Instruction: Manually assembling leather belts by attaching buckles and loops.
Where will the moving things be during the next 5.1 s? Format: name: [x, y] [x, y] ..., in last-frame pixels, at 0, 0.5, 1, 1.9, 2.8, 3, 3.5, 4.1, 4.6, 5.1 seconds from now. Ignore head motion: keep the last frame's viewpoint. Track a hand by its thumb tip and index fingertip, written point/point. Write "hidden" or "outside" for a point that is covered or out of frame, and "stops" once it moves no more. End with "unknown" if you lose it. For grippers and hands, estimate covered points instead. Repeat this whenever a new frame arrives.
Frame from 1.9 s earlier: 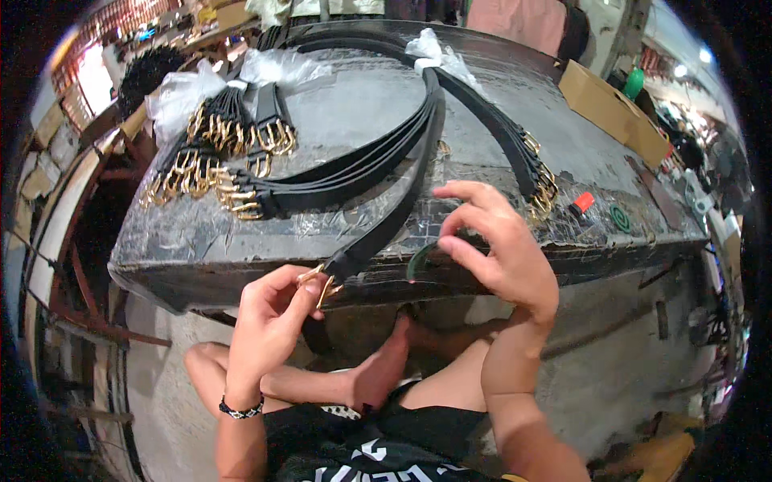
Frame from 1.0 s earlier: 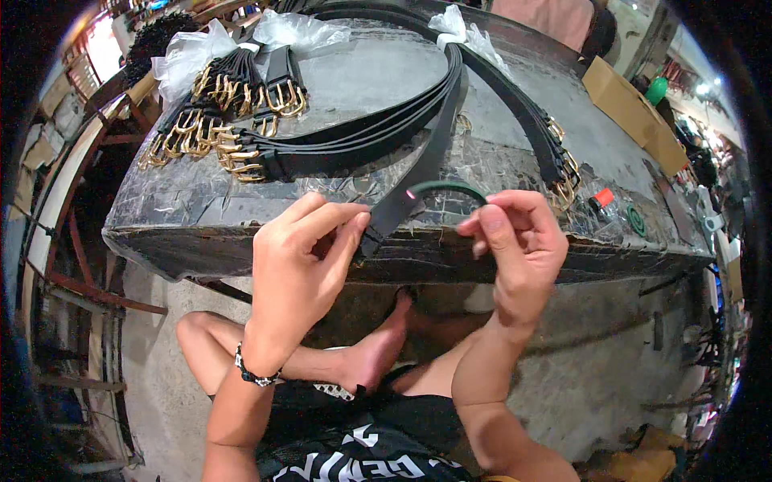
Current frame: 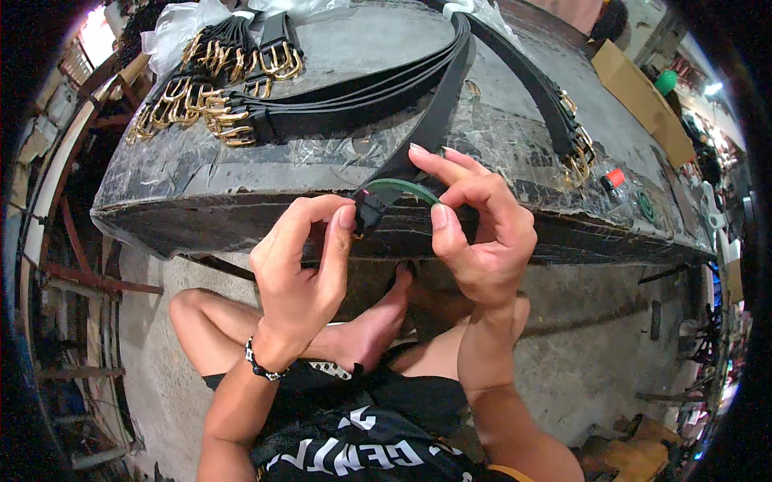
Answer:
green mosquito coil piece: [402, 184] [401, 184] [403, 184] [415, 197] [383, 211] [377, 213] [373, 213] [411, 203] [393, 219] [391, 217]
black belt with gold buckle: [432, 125] [432, 126] [432, 126] [433, 129] [431, 134] stops
left hand: [344, 212]/[342, 206] [343, 214]/[342, 209] [351, 218]/[337, 218] [361, 216]/[345, 194] [330, 223]/[328, 223] [328, 222]/[329, 221] [326, 223]/[329, 223] [348, 239]/[353, 223] [341, 237]/[338, 228] [340, 241]/[336, 229]
right hand: [435, 208]/[443, 197] [434, 206]/[441, 193] [437, 206]/[444, 197] [447, 215]/[454, 207] [412, 231]/[421, 222] [405, 230]/[415, 223] [401, 230]/[412, 226] [451, 218]/[454, 210] [421, 235]/[432, 229] [420, 233]/[429, 229]

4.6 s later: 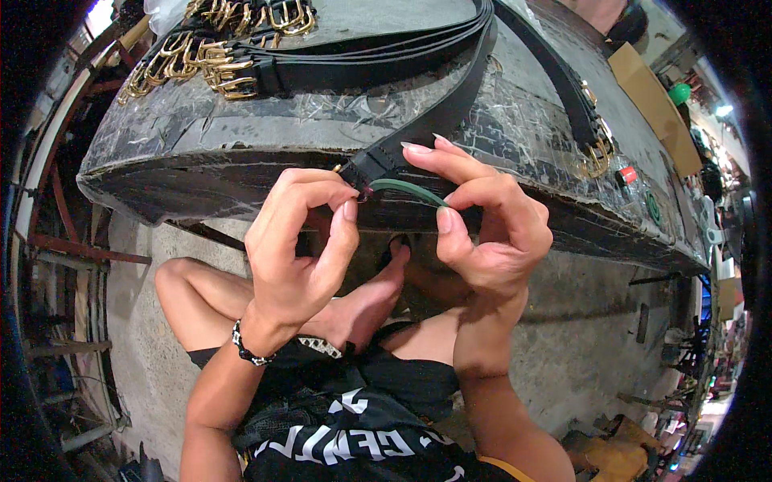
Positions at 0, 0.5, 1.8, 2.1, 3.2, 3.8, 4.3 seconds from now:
green mosquito coil piece: [408, 187] [406, 185] [495, 179] [507, 182] [444, 122] [383, 125] [380, 128]
black belt with gold buckle: [454, 108] [456, 106] [474, 118] [444, 60] hidden hidden hidden
left hand: [347, 204]/[345, 193] [345, 207]/[343, 194] [351, 208]/[316, 210] [235, 107]/[207, 118] [351, 188]/[320, 185] [319, 167]/[319, 169] [318, 170]/[315, 173]
right hand: [437, 207]/[451, 201] [437, 204]/[448, 201] [529, 203]/[535, 199] [532, 206]/[540, 201] [494, 140]/[491, 131] [425, 139]/[428, 136] [419, 144]/[423, 138]

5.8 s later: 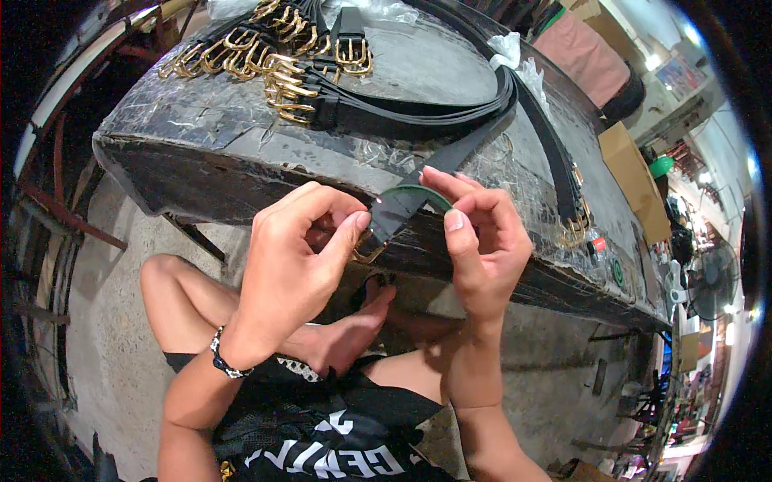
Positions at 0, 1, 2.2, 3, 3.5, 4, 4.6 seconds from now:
green mosquito coil piece: [417, 189] [404, 204] [461, 198] [437, 209] [499, 195] [494, 188] [616, 294]
left hand: [360, 220]/[359, 216] [357, 220]/[357, 221] [395, 225]/[395, 218] [385, 219]/[381, 217] [378, 295]/[362, 303] [331, 156]/[333, 137] [535, 241]/[518, 223]
right hand: [446, 213]/[451, 209] [430, 226]/[439, 222] [494, 224]/[493, 218] [466, 227]/[469, 226] [516, 228]/[516, 219] [514, 224]/[512, 216] [609, 316]/[605, 307]

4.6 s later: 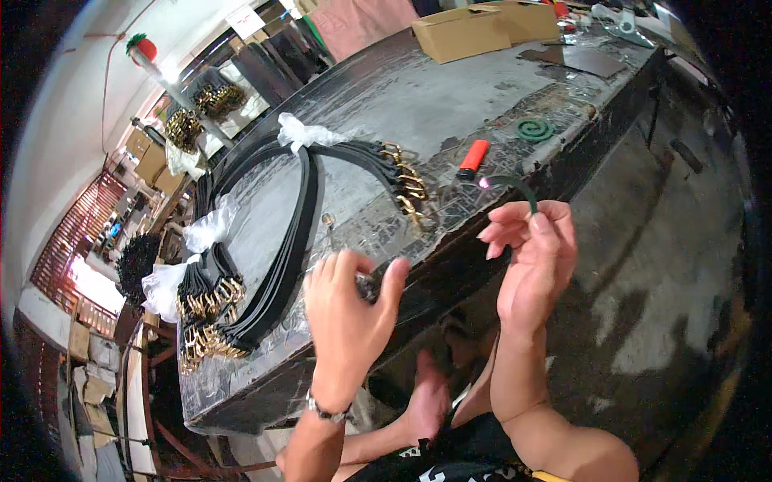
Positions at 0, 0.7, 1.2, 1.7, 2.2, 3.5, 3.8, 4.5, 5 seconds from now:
green mosquito coil piece: [516, 184] [384, 312] [348, 321] [357, 324] [304, 325] [324, 328] [325, 328] [306, 345] [309, 344]
black belt with gold buckle: hidden [311, 254] [312, 290] [305, 280] [296, 283] [301, 292] [300, 293] [296, 294] [286, 306]
left hand: [394, 265]/[366, 276] [294, 373]/[312, 381] [292, 388]/[277, 372] [307, 353]/[292, 346] [295, 358]/[293, 357] [312, 363]/[296, 357] [312, 363]/[294, 354] [296, 367]/[293, 366] [294, 378]/[289, 375]
right hand: [534, 214]/[524, 208] [414, 296]/[416, 288] [365, 307]/[366, 295] [365, 306]/[368, 296] [323, 323]/[324, 316] [344, 326]/[344, 320] [345, 326]/[345, 320] [325, 346]/[328, 333] [327, 346]/[328, 336]

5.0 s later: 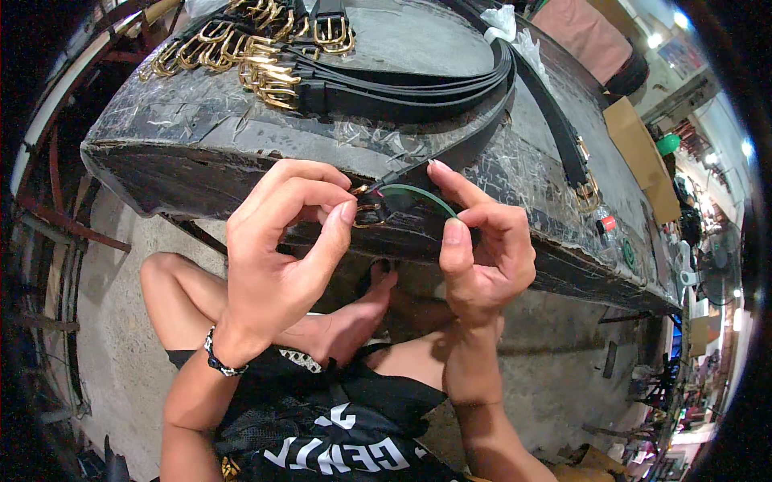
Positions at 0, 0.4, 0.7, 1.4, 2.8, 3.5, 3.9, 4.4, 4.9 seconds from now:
green mosquito coil piece: [417, 190] [422, 189] [425, 188] [460, 186] [421, 210] [465, 187] [459, 200] [471, 216] [420, 143]
black belt with gold buckle: [475, 140] [480, 142] [482, 141] [483, 145] [469, 153] [484, 139] [463, 118] [443, 133] [467, 116]
left hand: [347, 206]/[346, 197] [352, 206]/[352, 197] [351, 207]/[350, 209] [368, 225]/[384, 208] [357, 220]/[362, 210] [369, 216]/[334, 202] [325, 125]/[313, 124] [356, 243]/[349, 226] [370, 199]/[329, 173]

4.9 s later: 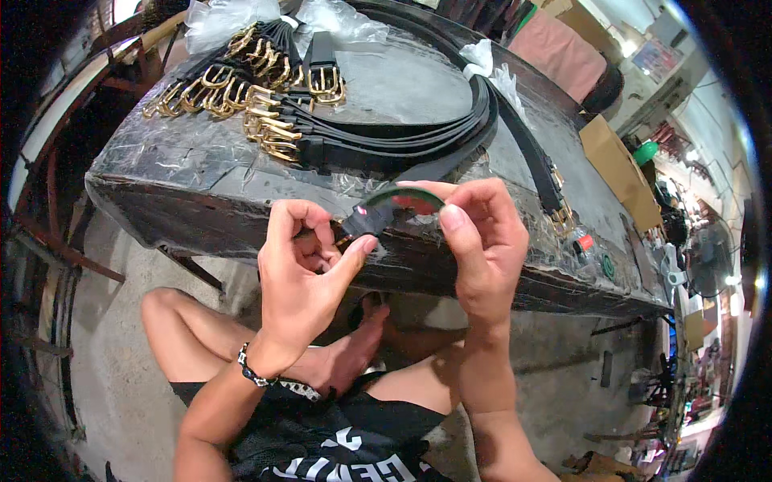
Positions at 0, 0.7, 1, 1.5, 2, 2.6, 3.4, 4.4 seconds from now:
green mosquito coil piece: [405, 193] [397, 196] [388, 208] [385, 210] [406, 190] [408, 196] [403, 198] [408, 226]
left hand: [363, 241]/[327, 220] [343, 214]/[343, 221] [333, 215]/[336, 222] [332, 217]/[334, 223] [380, 237]/[359, 234] [364, 215]/[364, 236] [365, 216]/[363, 237] [350, 223]/[353, 236]
right hand: [443, 212]/[443, 206] [430, 221]/[431, 222] [421, 229]/[426, 227] [416, 230]/[422, 229] [434, 218]/[438, 217] [433, 217]/[440, 218] [429, 218]/[436, 218] [440, 240]/[443, 237]

